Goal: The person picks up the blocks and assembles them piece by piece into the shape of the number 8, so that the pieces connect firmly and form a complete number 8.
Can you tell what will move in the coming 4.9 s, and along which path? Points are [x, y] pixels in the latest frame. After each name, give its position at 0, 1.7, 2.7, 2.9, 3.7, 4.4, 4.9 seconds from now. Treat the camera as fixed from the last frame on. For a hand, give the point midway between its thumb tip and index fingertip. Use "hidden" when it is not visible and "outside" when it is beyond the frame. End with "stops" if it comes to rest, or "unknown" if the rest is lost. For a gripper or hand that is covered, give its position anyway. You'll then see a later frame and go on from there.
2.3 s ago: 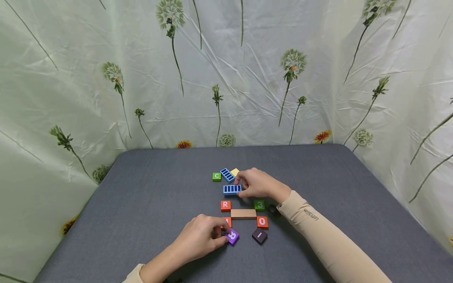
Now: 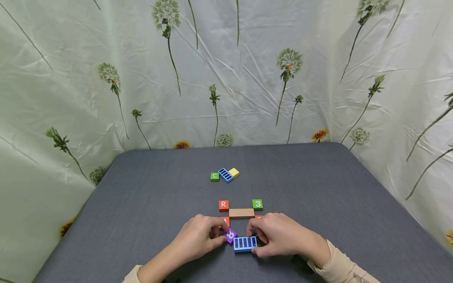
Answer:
right hand: [250, 247] [248, 248] [249, 246] [250, 245] [249, 246] [262, 234] [266, 236]

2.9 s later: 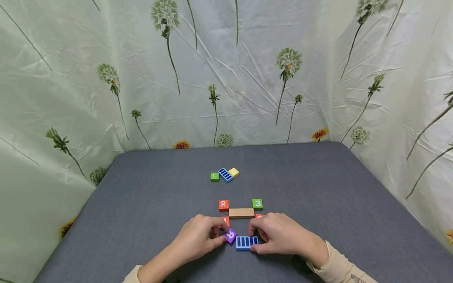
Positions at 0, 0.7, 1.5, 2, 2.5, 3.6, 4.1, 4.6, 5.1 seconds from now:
right hand: [250, 245] [249, 246] [262, 234] [266, 236] [264, 238] [262, 223] [262, 223] [263, 222] [265, 235]

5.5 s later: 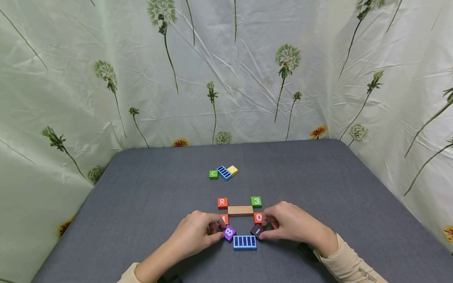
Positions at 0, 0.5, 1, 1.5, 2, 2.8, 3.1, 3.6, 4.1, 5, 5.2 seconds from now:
left hand: [222, 234] [222, 235] [222, 236] [222, 235] [223, 236] [213, 210] [214, 201] stops
right hand: [261, 235] [260, 236] [259, 235] [248, 249] [248, 248] [249, 215] [239, 192] [217, 174] [213, 174] [212, 179] [214, 180]

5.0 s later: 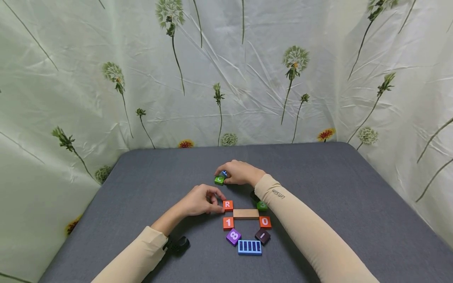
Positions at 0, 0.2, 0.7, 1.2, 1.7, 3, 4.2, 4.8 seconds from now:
green C tile: [219, 180] [220, 182] [225, 183] [228, 188] [229, 190] [231, 194] stops
right hand: [217, 180] [219, 181] [224, 183] [228, 188] [228, 188] [231, 193] [237, 172] [237, 172]

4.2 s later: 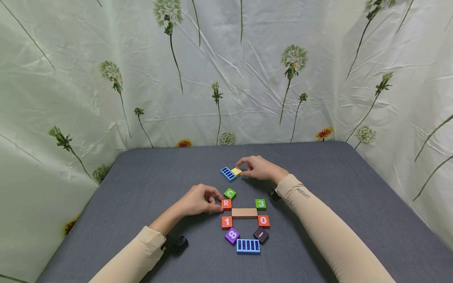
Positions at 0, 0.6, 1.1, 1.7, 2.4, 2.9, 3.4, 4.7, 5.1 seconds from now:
yellow square tile: [236, 171] [236, 171] [237, 171] [241, 173] [247, 180] [252, 187] [254, 193] stops
right hand: [236, 172] [235, 171] [236, 171] [241, 172] [247, 179] [252, 187] [254, 192] stops

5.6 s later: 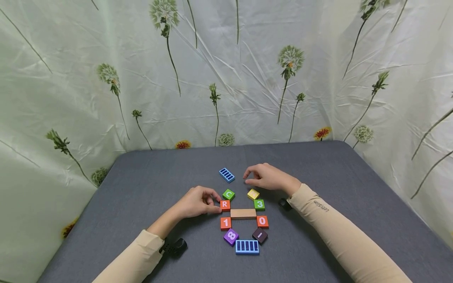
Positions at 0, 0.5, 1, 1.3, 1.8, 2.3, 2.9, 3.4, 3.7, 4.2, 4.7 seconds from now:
blue ladder-pattern block: [226, 175] [226, 175] [226, 174] [226, 174] [228, 173] [233, 174] [238, 180] [239, 182] [240, 185] [240, 187] hidden
right hand: [243, 182] [232, 178] [228, 178] [228, 178] [232, 177] [238, 176] [243, 181] [241, 182] [241, 186] [242, 188] unknown

